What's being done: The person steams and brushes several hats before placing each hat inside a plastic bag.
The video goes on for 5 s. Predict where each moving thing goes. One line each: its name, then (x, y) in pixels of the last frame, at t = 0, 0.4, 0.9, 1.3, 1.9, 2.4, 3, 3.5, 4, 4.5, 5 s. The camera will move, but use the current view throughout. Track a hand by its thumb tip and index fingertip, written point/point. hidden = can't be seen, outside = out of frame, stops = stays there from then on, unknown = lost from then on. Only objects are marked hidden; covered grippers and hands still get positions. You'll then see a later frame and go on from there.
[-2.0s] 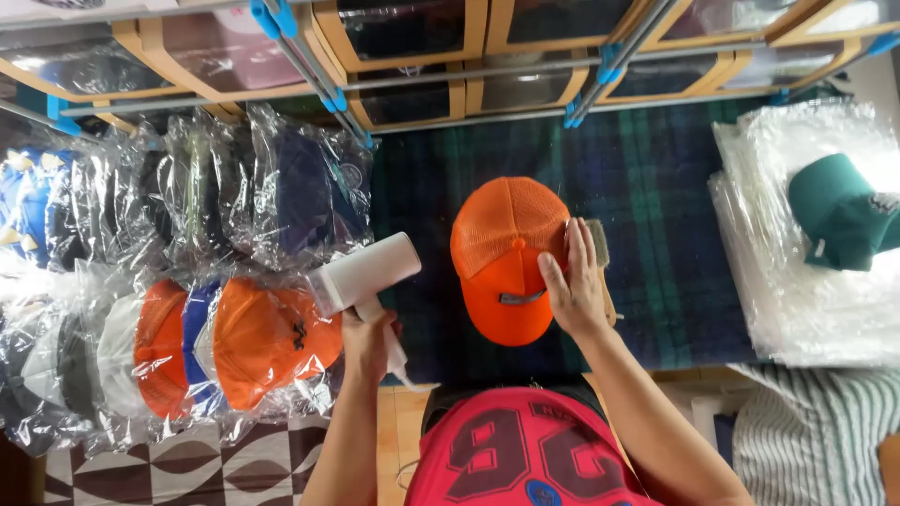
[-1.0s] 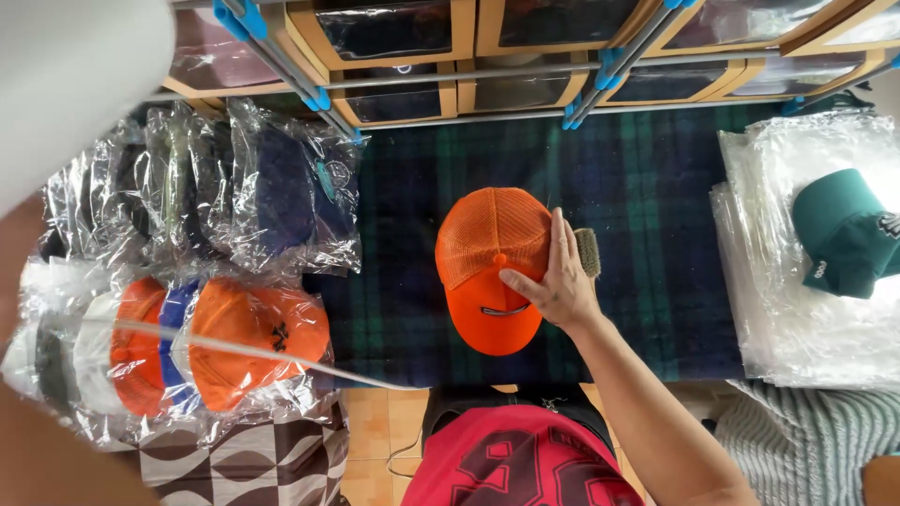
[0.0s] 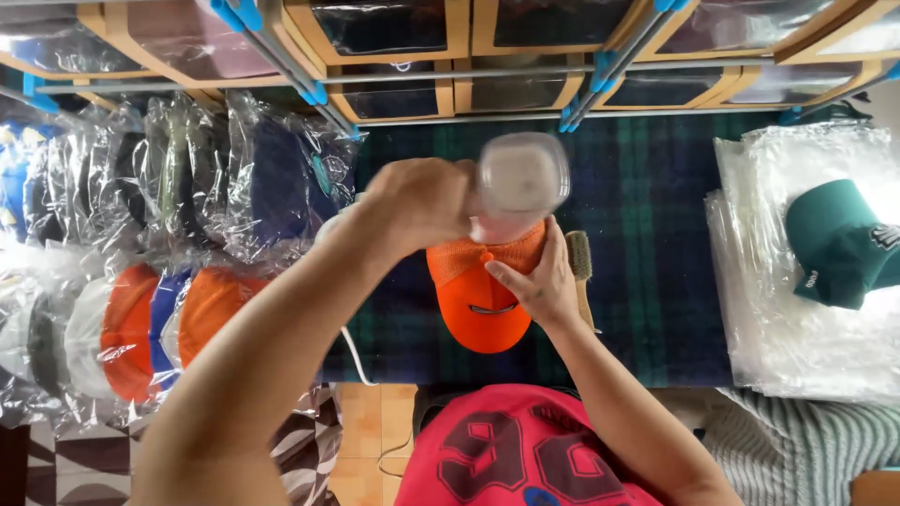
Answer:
white handheld garment steamer: (516, 190) (540, 187) (508, 183) (523, 139) (472, 144) (396, 175) (382, 251) (416, 239) (422, 254) (434, 237) (385, 277)
left hand: (468, 226)/(465, 199) (489, 221)/(491, 194) (463, 225)/(457, 196) (493, 174)/(477, 157) (456, 181)/(441, 173) (387, 207)/(380, 205) (387, 275)/(384, 288) (421, 276)/(388, 276) (415, 292)/(384, 286) (424, 279)/(397, 273) (401, 304)/(399, 315)
right hand: (486, 268)/(551, 216) (486, 263)/(548, 213) (490, 264)/(552, 219) (491, 265)/(553, 219) (489, 265)/(555, 219) (506, 202)/(512, 182) (510, 199)/(512, 179) (476, 192)/(491, 176) (478, 191)/(493, 176) stops

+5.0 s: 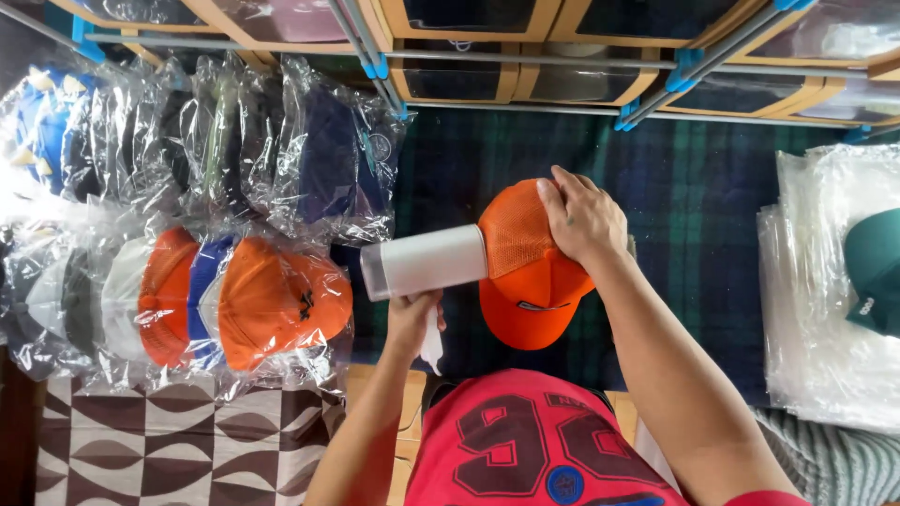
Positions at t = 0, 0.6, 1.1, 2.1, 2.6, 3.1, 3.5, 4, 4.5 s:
white handheld garment steamer: (425, 264) (429, 216) (435, 185) (583, 160) (417, 251) (537, 270) (678, 256) (644, 241) (630, 234)
left hand: (439, 293)/(437, 303) (428, 251)/(421, 252) (431, 213)/(421, 218) (538, 205)/(514, 187) (424, 275)/(418, 286) (553, 338)/(523, 302) (539, 184)/(535, 171) (539, 174)/(536, 176) (536, 173)/(535, 177)
right hand: (541, 182)/(555, 169) (572, 179)/(580, 181) (580, 204)/(575, 182) (592, 214)/(579, 202) (593, 197)/(580, 183) (550, 313)/(564, 276) (677, 307)/(677, 316) (638, 280)/(666, 264) (620, 279)/(653, 259)

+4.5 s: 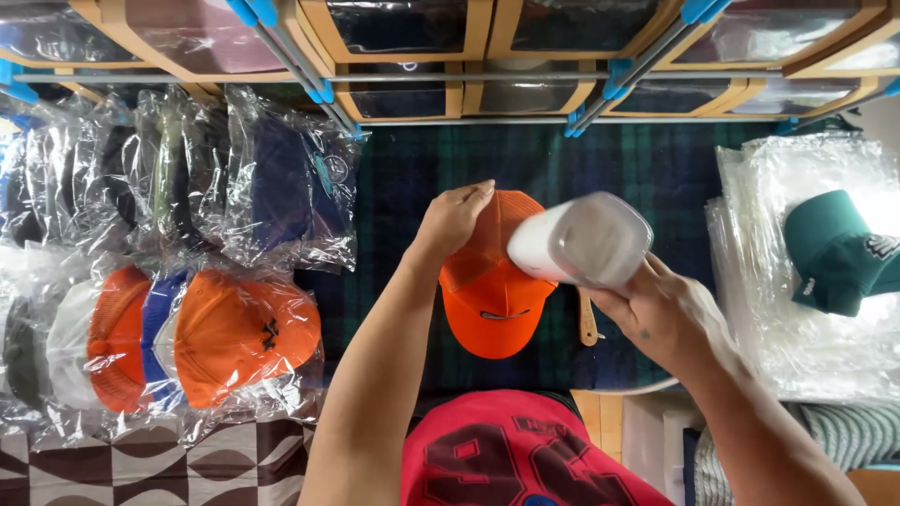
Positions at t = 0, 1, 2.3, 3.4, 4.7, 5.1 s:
white handheld garment steamer: (581, 243) (597, 237) (626, 271) (612, 234) (630, 283) (566, 326)
left hand: (490, 188)/(491, 191) (473, 225)/(466, 188) (497, 197)/(489, 185) (484, 193)/(484, 188) (473, 192)/(467, 201) (447, 304)/(450, 299)
right hand: (574, 288)/(605, 265) (604, 287)/(607, 277) (628, 298)/(618, 307) (622, 251)/(614, 266) (632, 321)/(631, 327) (575, 368)/(581, 366)

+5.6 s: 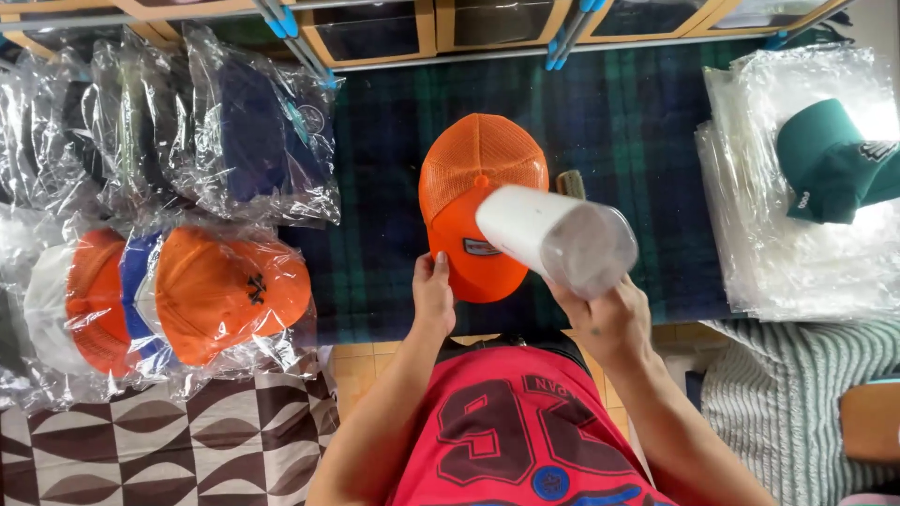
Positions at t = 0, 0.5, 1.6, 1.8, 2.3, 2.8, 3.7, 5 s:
white handheld garment steamer: (555, 239) (564, 286) (575, 273) (597, 279) (391, 255) (449, 253) (475, 256) (417, 290)
left hand: (439, 253)/(445, 253) (437, 253)/(443, 254) (439, 253)/(443, 254) (452, 268)/(432, 259) (430, 308)/(409, 284) (445, 290)/(423, 261) (455, 284)/(430, 268) (444, 304)/(457, 315)
right hand: (554, 284)/(581, 290) (526, 289)/(551, 280) (559, 332)/(569, 297) (559, 351)/(565, 313) (484, 204)/(471, 176) (453, 138)/(445, 121) stops

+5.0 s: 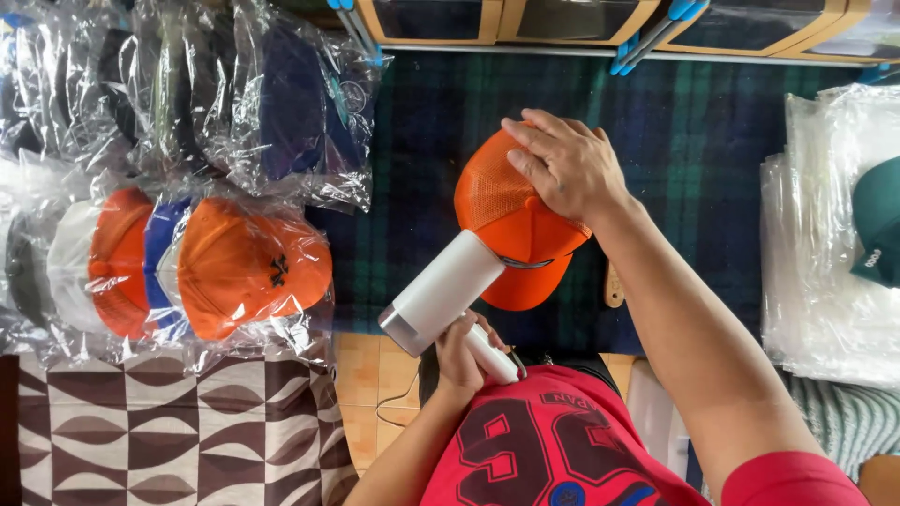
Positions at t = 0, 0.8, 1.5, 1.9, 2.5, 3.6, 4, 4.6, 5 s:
white handheld garment steamer: (443, 292) (461, 287) (407, 264) (476, 282) (585, 270) (509, 326) (508, 329) (551, 330) (624, 325)
left hand: (469, 312)/(481, 324) (483, 310)/(474, 305) (441, 284)/(450, 298) (516, 326)/(517, 307) (564, 146)/(563, 125) (569, 137)/(566, 121) stops
right hand: (514, 147)/(506, 122) (512, 150)/(502, 122) (518, 146)/(507, 120) (514, 357)/(524, 278) (581, 361)/(589, 333) (553, 349)/(551, 324) (545, 349)/(550, 322) (581, 342)/(584, 328) (600, 361)/(614, 337)

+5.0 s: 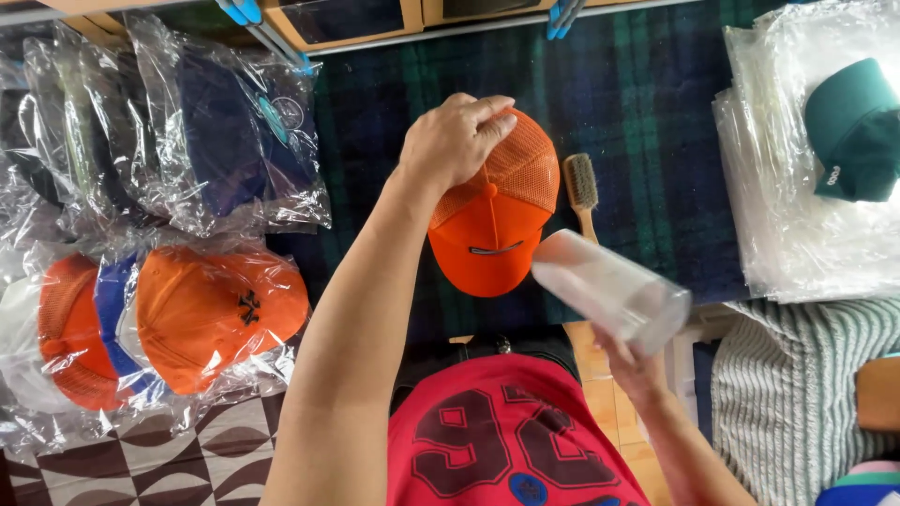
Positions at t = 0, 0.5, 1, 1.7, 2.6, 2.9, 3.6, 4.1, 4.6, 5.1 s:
white handheld garment steamer: (609, 291) (587, 283) (615, 278) (499, 310) (565, 296) (599, 269) (412, 297) (503, 321) (606, 258) (436, 302)
left hand: (511, 118)/(508, 101) (513, 115)/(509, 98) (499, 104)/(500, 85) (441, 266)/(453, 263) (440, 266)/(456, 267) (441, 270)/(457, 270) (431, 272)/(462, 272) (449, 274)/(461, 272) (443, 270)/(459, 265) (474, 306)/(448, 274)
right hand: (592, 331)/(601, 305) (571, 311)/(556, 314) (585, 308)/(590, 314) (539, 352)/(541, 316) (596, 321)/(601, 295) (603, 308)/(630, 297) (451, 318)/(459, 279) (547, 338)/(549, 311) (620, 309)/(636, 285) (472, 328)/(493, 300)

